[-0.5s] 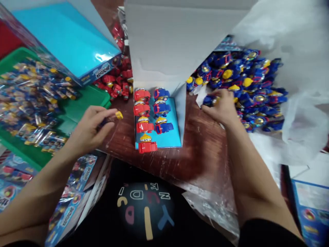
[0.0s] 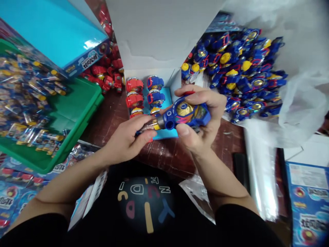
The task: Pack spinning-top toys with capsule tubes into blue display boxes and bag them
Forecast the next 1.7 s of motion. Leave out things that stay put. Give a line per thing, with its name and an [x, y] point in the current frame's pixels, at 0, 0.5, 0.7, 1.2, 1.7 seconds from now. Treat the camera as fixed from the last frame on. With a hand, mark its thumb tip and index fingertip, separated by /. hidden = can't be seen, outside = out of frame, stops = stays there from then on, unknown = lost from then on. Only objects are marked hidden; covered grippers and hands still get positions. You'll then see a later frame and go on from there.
capsule tube with yellow cap: [148, 128] [136, 140] [136, 149] [168, 132] hidden
blue spinning-top toy with yellow top: [186, 114] [179, 141] [176, 152] [208, 141] [166, 134]
left hand: [155, 132]/[157, 121] [141, 141]/[145, 150] [147, 151]/[146, 159] [150, 154]/[153, 124] [155, 123]/[166, 115]

